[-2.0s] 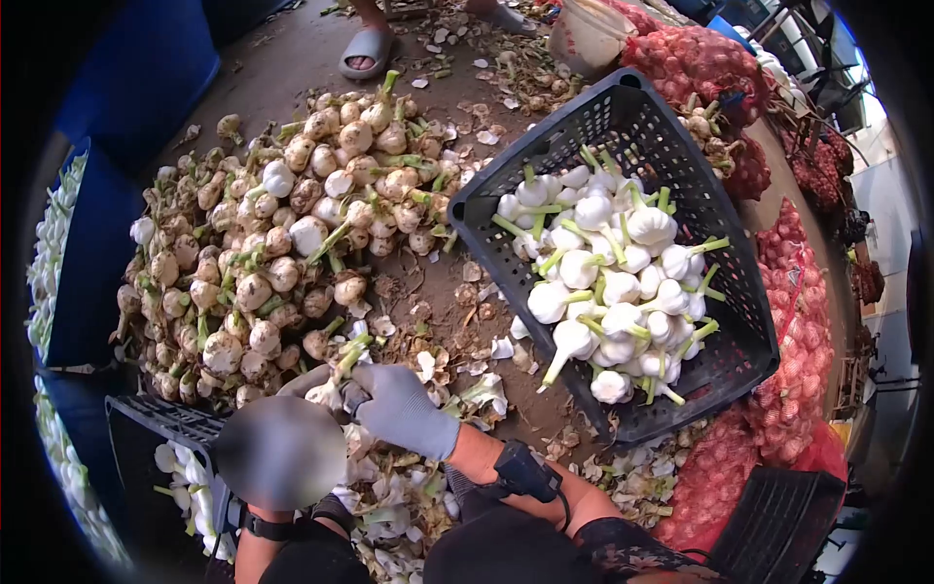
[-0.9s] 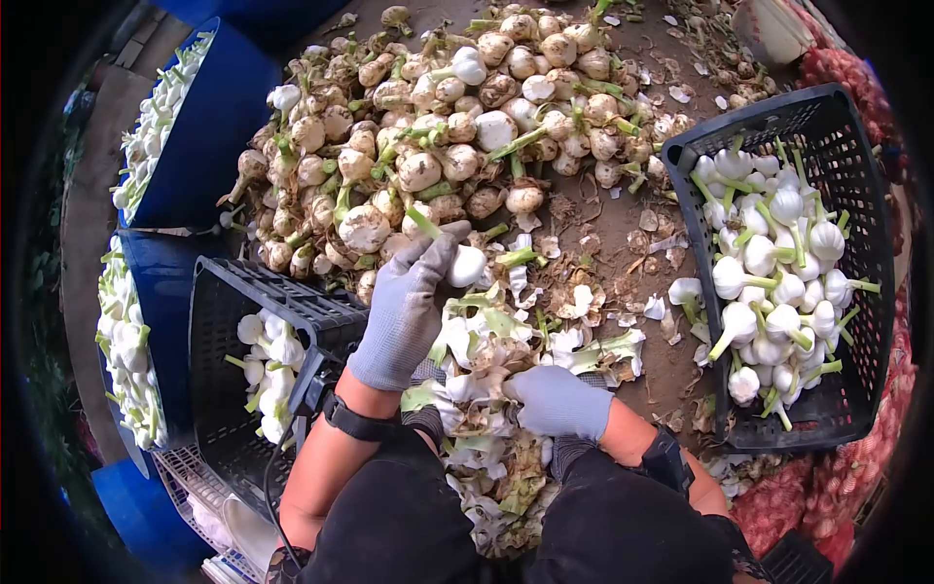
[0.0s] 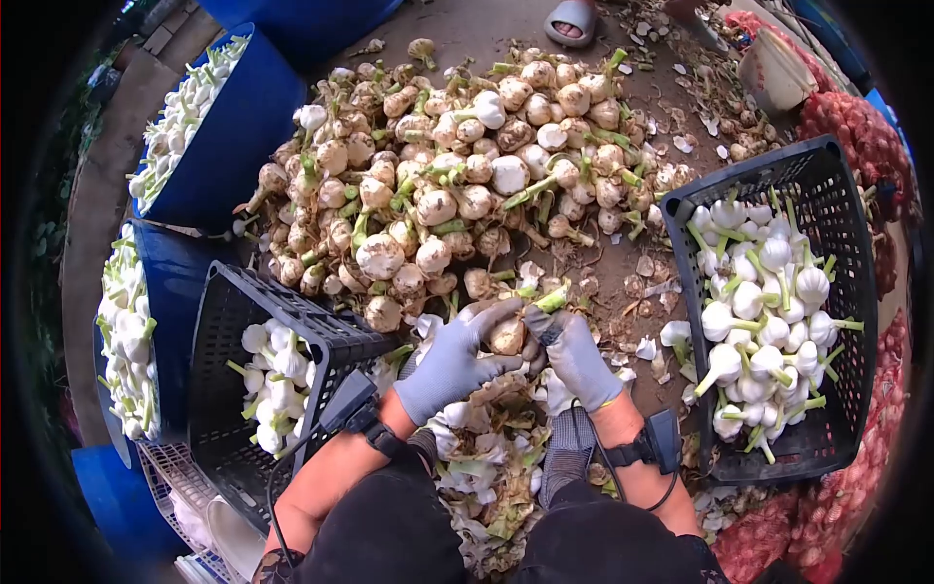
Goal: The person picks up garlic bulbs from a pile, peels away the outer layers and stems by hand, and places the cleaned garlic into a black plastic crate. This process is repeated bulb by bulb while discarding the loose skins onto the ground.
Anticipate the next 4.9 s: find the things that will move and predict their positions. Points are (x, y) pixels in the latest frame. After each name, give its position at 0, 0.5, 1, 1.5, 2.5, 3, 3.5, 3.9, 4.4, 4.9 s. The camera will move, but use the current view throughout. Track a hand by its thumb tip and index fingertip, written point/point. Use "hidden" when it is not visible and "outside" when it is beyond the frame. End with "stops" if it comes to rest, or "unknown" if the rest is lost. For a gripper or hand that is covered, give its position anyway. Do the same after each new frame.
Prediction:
garlic bulb: (505, 334) (479, 328) (482, 338) (453, 302) hidden hidden hidden hidden hidden hidden
garlic bulb: hidden hidden hidden (564, 277) (527, 310) (519, 334) (498, 314) (488, 335) (527, 292) hidden
garlic bulb: (559, 226) (559, 226) (559, 226) (559, 226) (559, 226) (559, 226) (559, 226) (559, 226) (559, 226) (580, 243)
left hand: (519, 365)/(517, 302) (447, 296)/(497, 308) (480, 310)/(475, 286) (417, 278)/(453, 271) (522, 342)/(521, 289) (533, 369)/(524, 306) (503, 325)/(506, 305) (499, 324)/(500, 322) (495, 266)/(528, 249) (498, 298)/(498, 278)
right hand: (525, 317)/(519, 327) (523, 335)/(524, 329) (512, 364)/(507, 347) (510, 463)/(498, 463) (556, 305)/(550, 276) (541, 342)/(539, 345) (531, 338)/(520, 318) (533, 366)/(522, 334) (531, 427)/(524, 410) (572, 257)/(576, 245)

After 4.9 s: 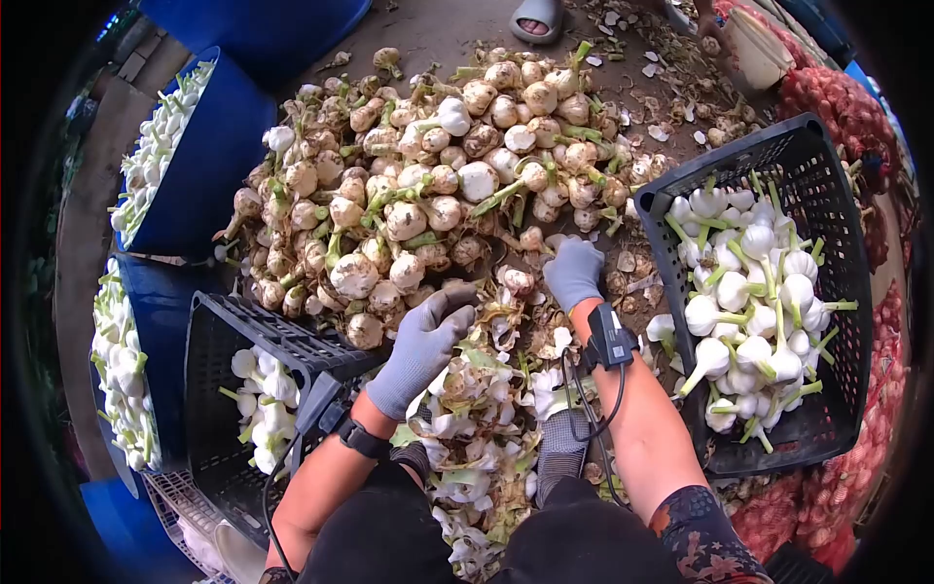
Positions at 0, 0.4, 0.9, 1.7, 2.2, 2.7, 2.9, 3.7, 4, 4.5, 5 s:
garlic bulb: (556, 244) (477, 325) (474, 327) (462, 342) (842, 247) hidden hidden hidden hidden hidden hidden
reddish garlic bulb: (514, 279) (514, 279) (514, 279) (514, 279) (504, 282) (509, 333) (488, 343) (457, 333) (466, 351) (833, 321) hidden
garlic bulb: hidden hidden hidden hidden hidden hidden hidden (535, 301) (535, 301) (535, 301) (510, 328)
left hand: (471, 311)/(471, 289) (492, 347)/(481, 298) (450, 314)/(481, 297) (439, 308)/(480, 308) (462, 218)/(479, 189) (506, 361)/(504, 305) (501, 363)/(492, 316) (447, 324)/(452, 304) (453, 321)/(478, 322) (459, 212)/(470, 165) (505, 354)/(503, 301)
right hand: (549, 259)/(553, 246) (517, 316)/(508, 324) (506, 332)/(507, 333) (528, 353)/(527, 341) (504, 312)/(492, 306) (509, 319)/(500, 327) (498, 325)/(488, 336) (493, 352)/(484, 342) (513, 363)/(513, 344) (494, 398)/(478, 390) (518, 316)/(514, 331)

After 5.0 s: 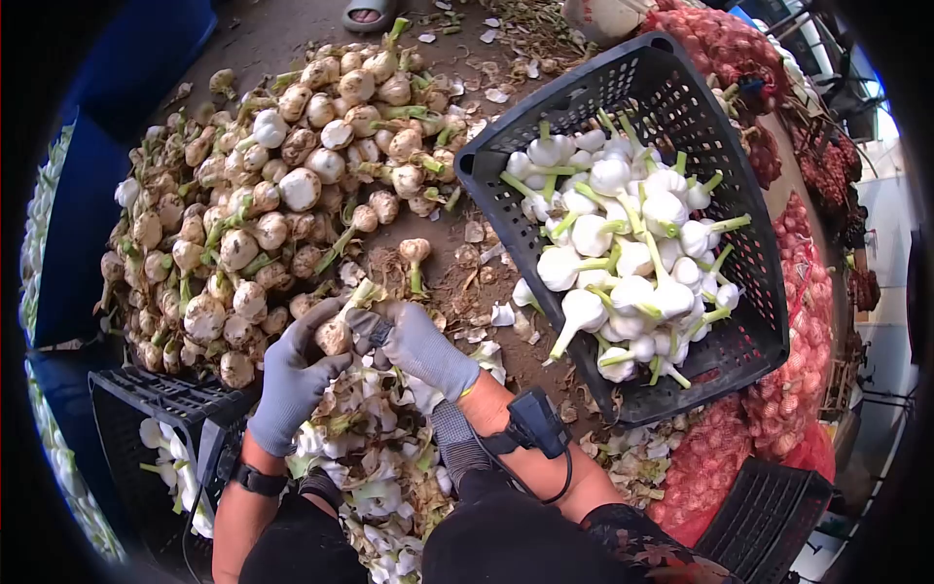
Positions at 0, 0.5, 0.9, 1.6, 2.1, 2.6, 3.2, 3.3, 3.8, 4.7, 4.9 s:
garlic bulb: (334, 336) (330, 348) (300, 348) (695, 205) hidden hidden hidden hidden hidden hidden hidden
garlic bulb: (414, 251) (414, 251) (414, 251) (414, 251) (390, 326) (390, 358) (357, 348) (385, 361) (707, 232) hidden hidden
left hand: (350, 361)/(335, 307) (304, 351)/(322, 309) (297, 334)/(311, 320) (316, 165)/(318, 147) (400, 354)/(393, 293) (356, 345)/(400, 320) (365, 342)/(355, 323) (411, 368)/(380, 341) (450, 261)/(440, 218) (304, 462)/(290, 432) (401, 374)/(383, 319)
right hand: (346, 320)/(353, 335) (361, 339)/(368, 335) (350, 354)/(345, 344) (414, 299)/(406, 271) (406, 318)/(396, 317) (417, 371)/(430, 362) (413, 378)/(407, 371) (430, 378)/(412, 372) (429, 415)/(407, 398) (394, 346)/(373, 325) (398, 355)/(382, 337)

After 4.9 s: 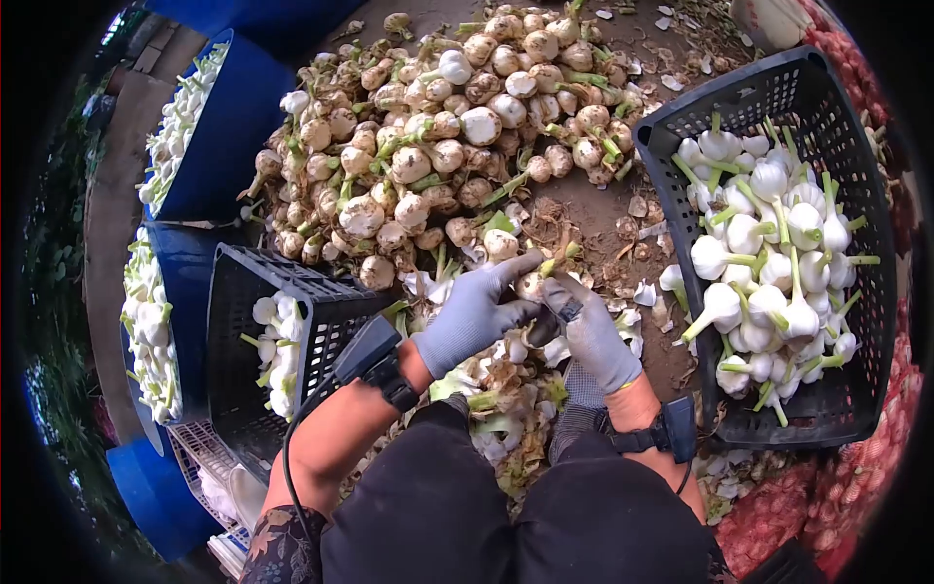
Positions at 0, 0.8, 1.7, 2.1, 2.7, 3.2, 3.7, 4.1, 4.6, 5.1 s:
garlic bulb: (531, 286) (534, 303) (524, 302) (526, 235) hidden hidden hidden hidden hidden hidden
garlic bulb: (501, 244) (501, 244) (501, 244) (505, 235) (511, 224) (519, 232) (521, 281) (513, 272) (514, 273) (523, 265)
left hand: (544, 309)/(541, 255) (547, 328)/(550, 285) (535, 291)/(531, 281) (522, 227)/(533, 216) (472, 263)/(466, 245) (529, 354)/(535, 344) (532, 306)/(526, 256) (530, 304)/(530, 254) (489, 250)/(526, 253) (501, 245)/(509, 237)
right hand: (546, 291)/(535, 272) (554, 303)/(553, 303) (554, 314)/(563, 300) (531, 369)/(527, 356) (508, 249)/(502, 243) (518, 262)/(499, 248) (535, 266)/(531, 278) (541, 280)/(529, 279) (559, 284)/(563, 272) (554, 287)/(544, 285)

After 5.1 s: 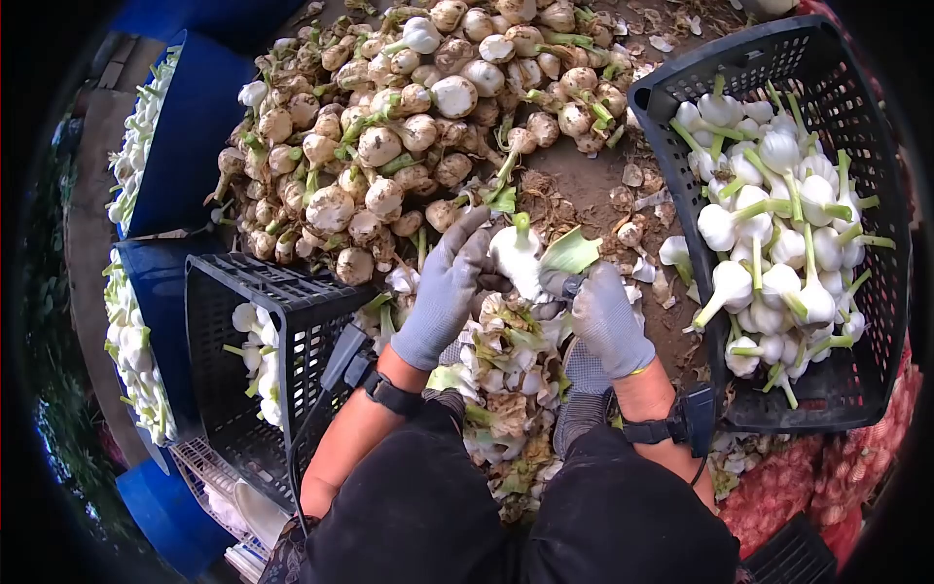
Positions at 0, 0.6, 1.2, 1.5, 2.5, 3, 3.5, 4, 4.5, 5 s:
garlic bulb: (512, 251) (514, 274) (495, 240) (489, 198) hidden hidden hidden hidden hidden hidden
garlic bulb: hidden hidden hidden hidden (501, 259) (524, 264) (505, 264) (500, 264) (511, 272) (514, 276)
left hand: (484, 231)/(494, 219) (527, 252)/(527, 260) (469, 224)/(496, 219) (462, 178)/(484, 174) (505, 264)/(509, 236) (511, 267)/(524, 242) (511, 265)/(515, 229) (514, 280)/(512, 245) (529, 289)/(520, 245) (526, 280)/(515, 234)
right hand: (548, 274)/(536, 272) (568, 279)/(578, 274) (508, 289)/(516, 260) (562, 262)/(545, 258) (526, 256)/(517, 260) (542, 264)/(525, 276) (540, 265)/(526, 250) (536, 292)/(521, 280) (529, 281)/(528, 251) (548, 290)/(544, 270)

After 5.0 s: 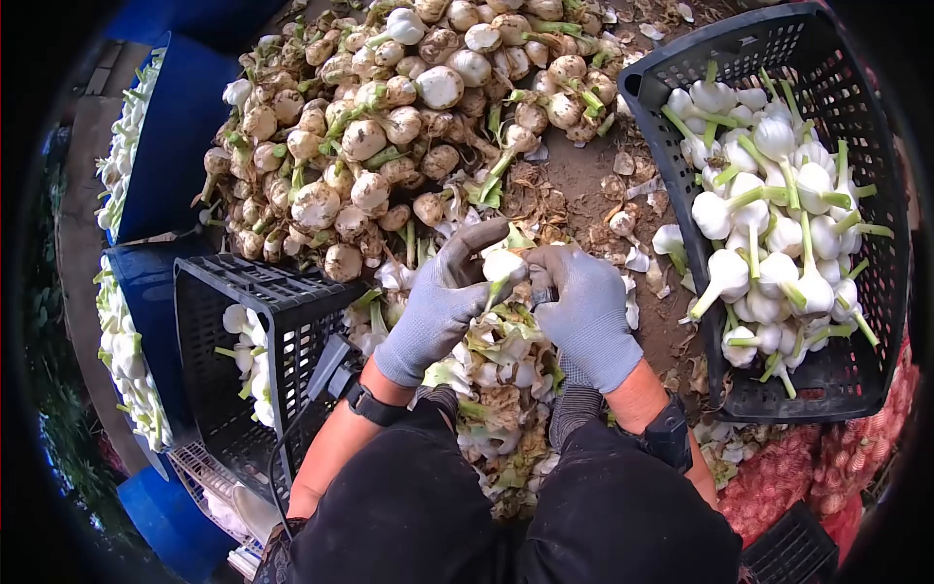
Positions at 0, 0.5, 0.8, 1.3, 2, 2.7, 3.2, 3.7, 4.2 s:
garlic bulb: (504, 269) (513, 268) (550, 229) hidden hidden hidden hidden hidden hidden
garlic bulb: hidden hidden hidden (551, 238) (521, 254) (504, 271) (504, 278) (502, 275) (468, 238)
left hand: (516, 273)/(504, 226) (487, 281)/(496, 265) (536, 253)/(537, 193) (548, 263)/(537, 225) (522, 268)/(518, 233) (518, 287)/(505, 228) (505, 275)/(515, 270) (507, 267)/(500, 258) (433, 222)/(451, 213)
right hand: (540, 282)/(534, 262) (572, 259)/(569, 245) (561, 322)/(551, 294) (566, 252)/(564, 217) (551, 257)/(521, 254) (526, 273)/(516, 262) (550, 280)/(538, 253) (537, 291)/(530, 273) (542, 339)/(542, 327)

